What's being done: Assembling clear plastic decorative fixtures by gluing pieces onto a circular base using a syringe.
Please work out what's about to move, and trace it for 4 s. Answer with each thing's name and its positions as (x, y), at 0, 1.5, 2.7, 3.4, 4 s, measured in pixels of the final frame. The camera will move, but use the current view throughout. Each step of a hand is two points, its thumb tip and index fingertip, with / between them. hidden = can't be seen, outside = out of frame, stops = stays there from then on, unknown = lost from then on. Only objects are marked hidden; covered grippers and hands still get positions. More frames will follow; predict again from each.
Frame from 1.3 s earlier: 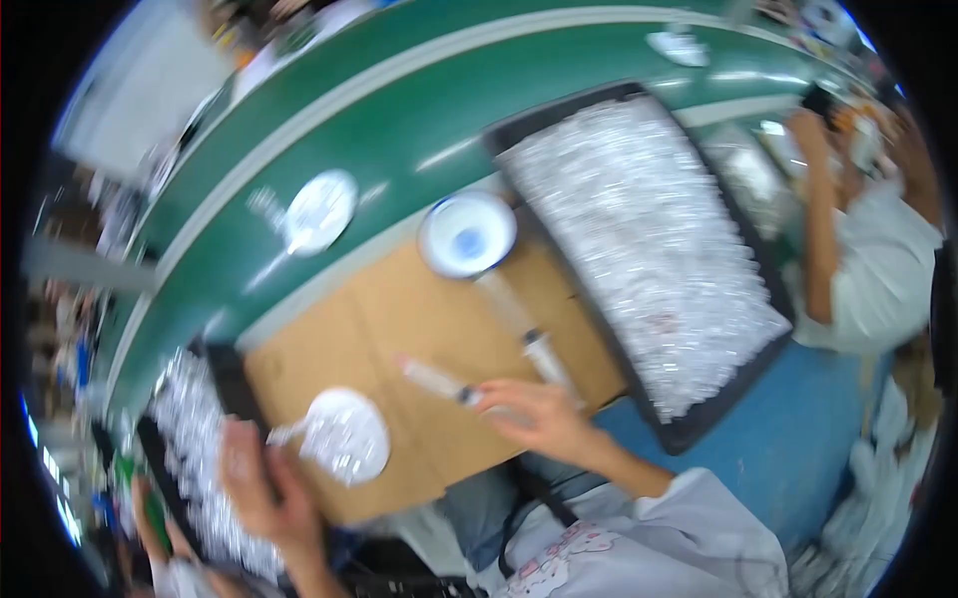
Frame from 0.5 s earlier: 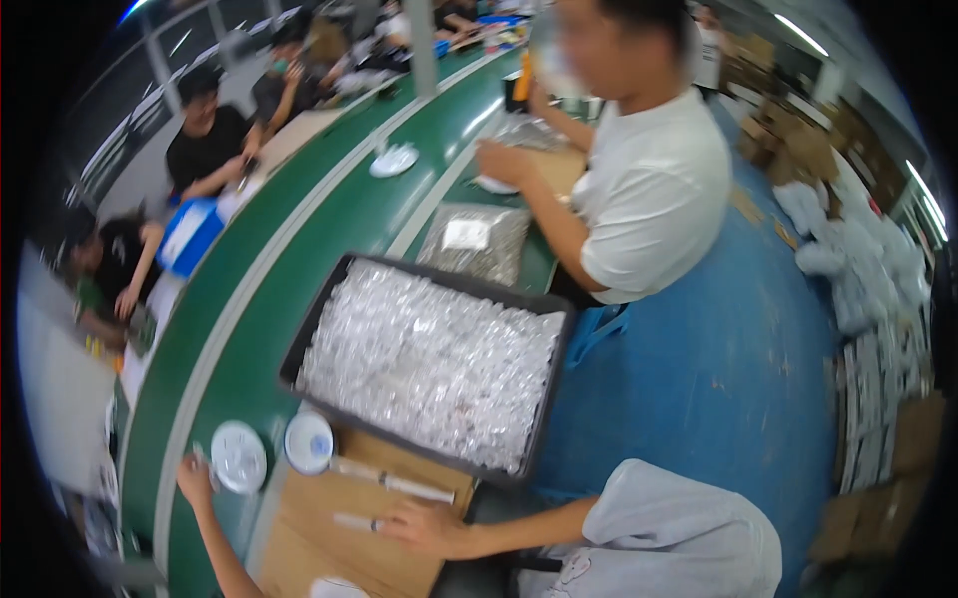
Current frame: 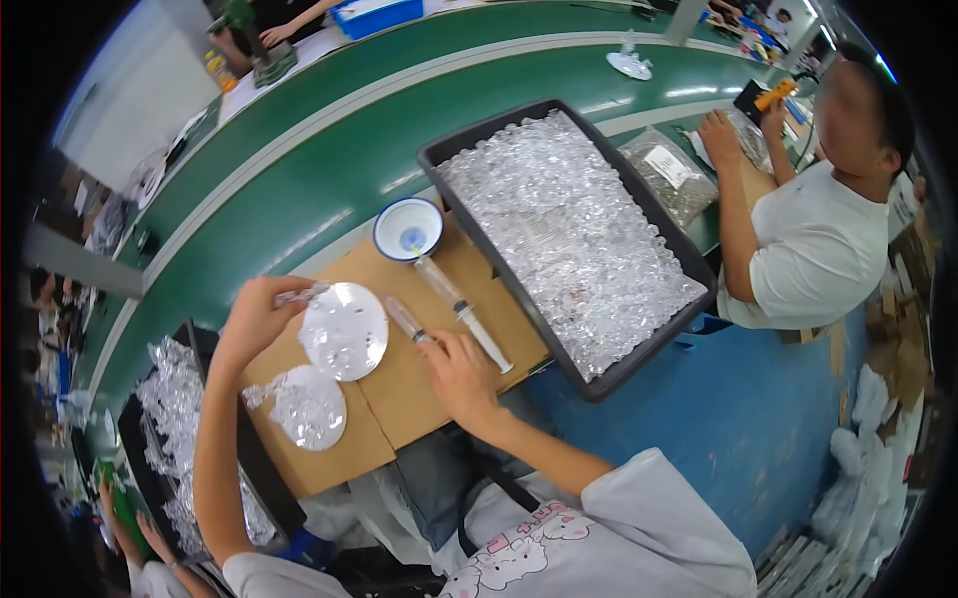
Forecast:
white round base with clear cross: (308, 407) (293, 421) (261, 238) (268, 257) (268, 257)
white round base with clear cross: (344, 330) (335, 346) (335, 346) (354, 337) (309, 408)
left hand: (299, 304)/(304, 283) (352, 470)/(330, 453) (343, 454)/(326, 437) (337, 337)/(333, 321) (293, 414)/(287, 402)
right hand: (434, 359)/(425, 346) (322, 389)/(320, 369) (258, 187)/(252, 177) (506, 180)/(505, 165) (456, 217)/(446, 212)

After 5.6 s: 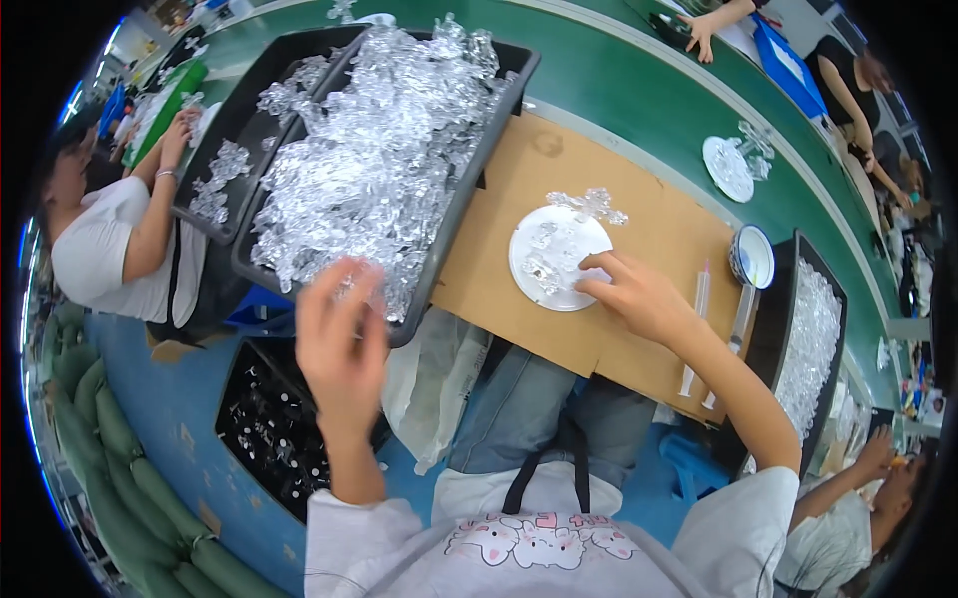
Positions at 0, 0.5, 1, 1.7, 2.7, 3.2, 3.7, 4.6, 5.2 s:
small clear plastic piece: (581, 281) (599, 295) stops
clear plastic figurine: hidden hidden (577, 330) (637, 320) (604, 231) (600, 232) (585, 240) (602, 233) (594, 234)
left hand: (378, 306)/(373, 268) (332, 257)/(324, 233) (523, 342)/(531, 312) (594, 371)/(613, 350) (547, 294)/(550, 251) stops
right hand: (607, 299)/(584, 289) (678, 298)/(665, 287) (614, 350)/(602, 299) (629, 329)/(617, 302) (628, 238)/(633, 222) (617, 249)/(628, 226) (611, 255)/(615, 223) (629, 236)/(630, 223) (616, 249)/(622, 229)

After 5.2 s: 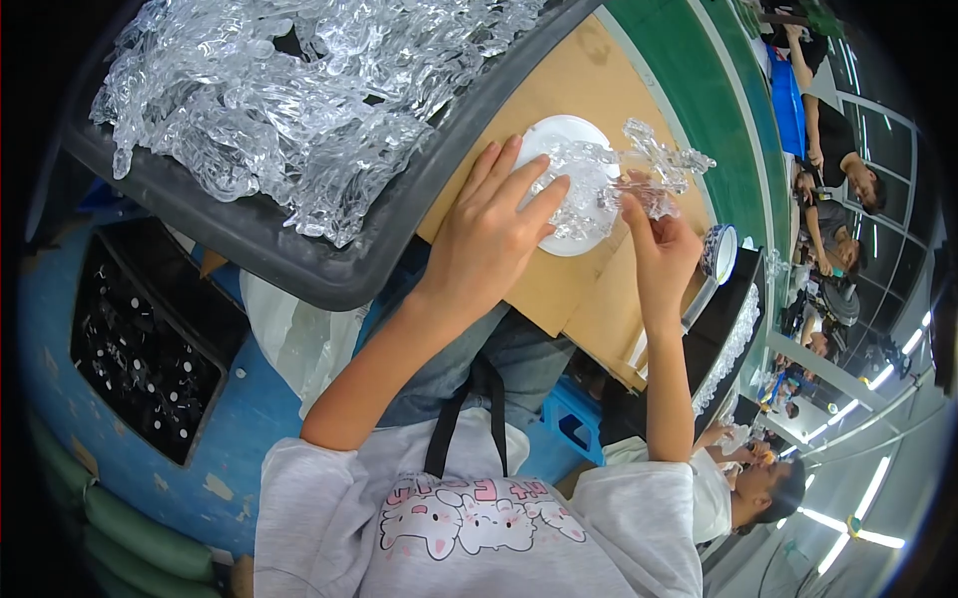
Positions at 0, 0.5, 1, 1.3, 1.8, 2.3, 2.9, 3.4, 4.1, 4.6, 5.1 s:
syringe with pink needle hub: (636, 347) (636, 347) (636, 347) (636, 347) (636, 347) (636, 347) (636, 347) (636, 347) (636, 347) (636, 347) (662, 295)
white round base with clear cross: (822, 118) (822, 118) (822, 118) (822, 118) (822, 118) (822, 118) (822, 118) (822, 118) (705, 155) (661, 140) (661, 140)
small clear plastic piece: (655, 286) (655, 286) (655, 286) (639, 301) (635, 290) (647, 253) (640, 245) hidden hidden hidden hidden
clear plastic figurine: (644, 194) (650, 212) (675, 228) stops
left hand: (539, 225)/(565, 181) (526, 218)/(552, 177) (506, 206)/(531, 165) (507, 210)/(534, 168) unknown
right hand: (624, 204)/(633, 184) (620, 221)/(637, 191) (592, 292)/(624, 269) (564, 269)/(588, 249) (557, 272)/(583, 251) (586, 237)/(591, 222) (588, 238)/(587, 218) (730, 40)/(737, 5) (705, 103)/(702, 88) (698, 270)/(726, 248) (623, 322)/(649, 296)

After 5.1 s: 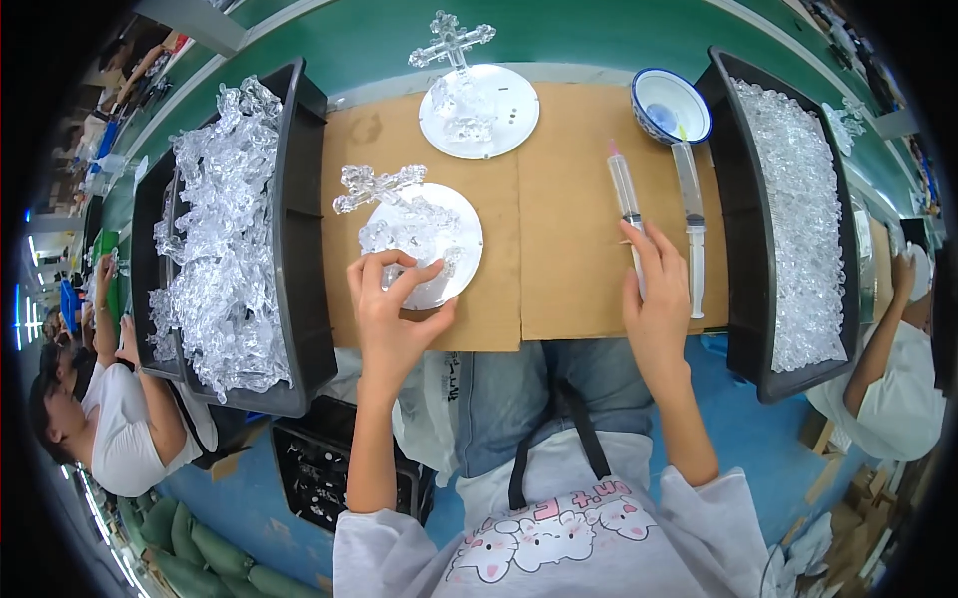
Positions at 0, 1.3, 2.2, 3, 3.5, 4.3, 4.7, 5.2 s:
syringe with pink needle hub: (632, 221) (581, 345) (588, 345) (597, 346) (601, 343) (614, 338) (609, 335) (585, 319)
left hand: (441, 304)/(439, 268) (440, 318)/(434, 279) (443, 323)/(432, 280) (443, 326)/(434, 281) (445, 327)/(436, 282) (447, 321)/(443, 285) (450, 319)/(447, 285) (478, 316)/(445, 242)
right hand: (634, 274)/(629, 231) (627, 381)/(596, 357) (654, 390)/(606, 371) (651, 387)/(612, 365) (654, 383)/(617, 358) (663, 377)/(637, 351) (655, 369)/(628, 345) (630, 354)/(606, 329)

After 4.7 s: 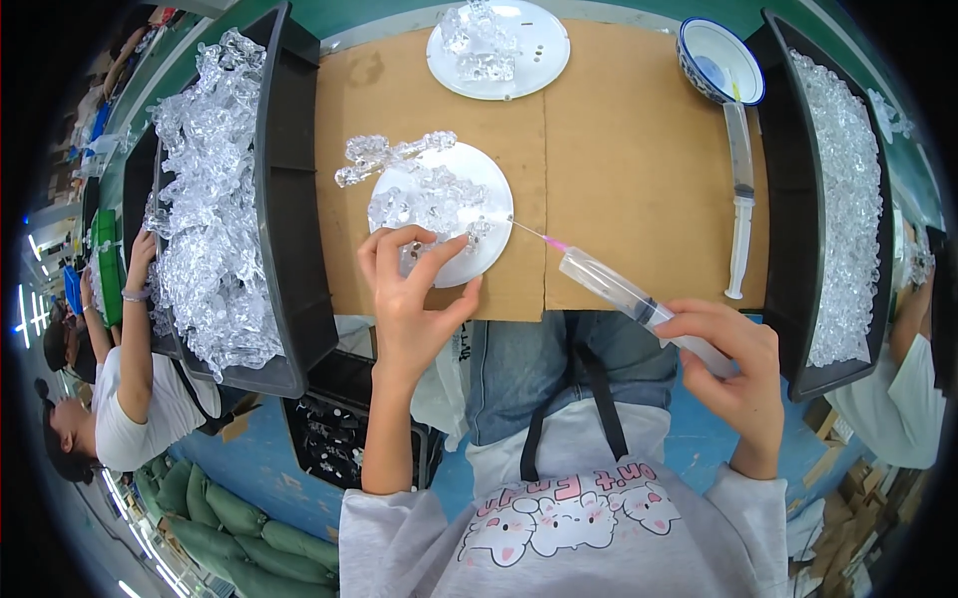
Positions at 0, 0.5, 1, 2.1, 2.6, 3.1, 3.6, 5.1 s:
syringe with pink needle hub: (647, 311) (620, 289) (611, 284) (617, 270) (617, 265) (621, 265) (619, 265) (611, 276)
white round base with clear cross: (443, 214) (451, 212) (449, 212) (448, 208) (444, 207) (449, 207) (450, 208) (430, 239)
left hand: (465, 281)/(462, 243) (499, 281)/(462, 196) (459, 281)/(493, 197) (434, 269)/(477, 156) (430, 270)/(469, 153) (432, 273)/(473, 161) (433, 275)/(477, 165) (428, 318)/(478, 288)
right hand: (694, 354)/(669, 327) (666, 333)/(644, 304) (655, 325)/(632, 300) (676, 318)/(644, 285) (674, 312)/(647, 282) (675, 311)/(651, 286) stops

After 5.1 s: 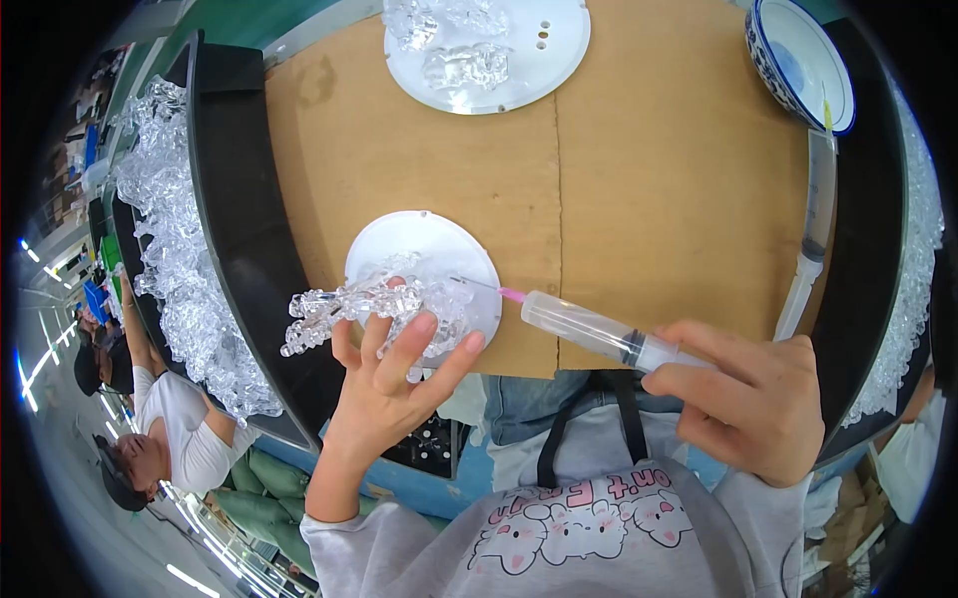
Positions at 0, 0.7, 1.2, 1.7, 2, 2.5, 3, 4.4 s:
syringe with pink needle hub: (632, 348) (634, 333) (637, 331) (693, 366) (718, 281) (695, 214) (682, 226) (688, 246)
white round base with clear cross: (424, 287) (424, 288) (423, 289) (417, 290) (426, 311) (213, 146) outside hidden
left hand: (436, 357)/(482, 343) (437, 362)/(488, 350) (438, 361)/(486, 347) (443, 355)/(490, 370) (335, 337)/(290, 314) (112, 156)/(113, 128) unknown
right hand: (704, 399)/(673, 384) (703, 383)/(679, 368) (700, 388)/(678, 364) (732, 390)/(715, 381) (719, 318)/(714, 297) (693, 269)/(697, 229) (669, 297)/(702, 234) (686, 413)/(730, 382)

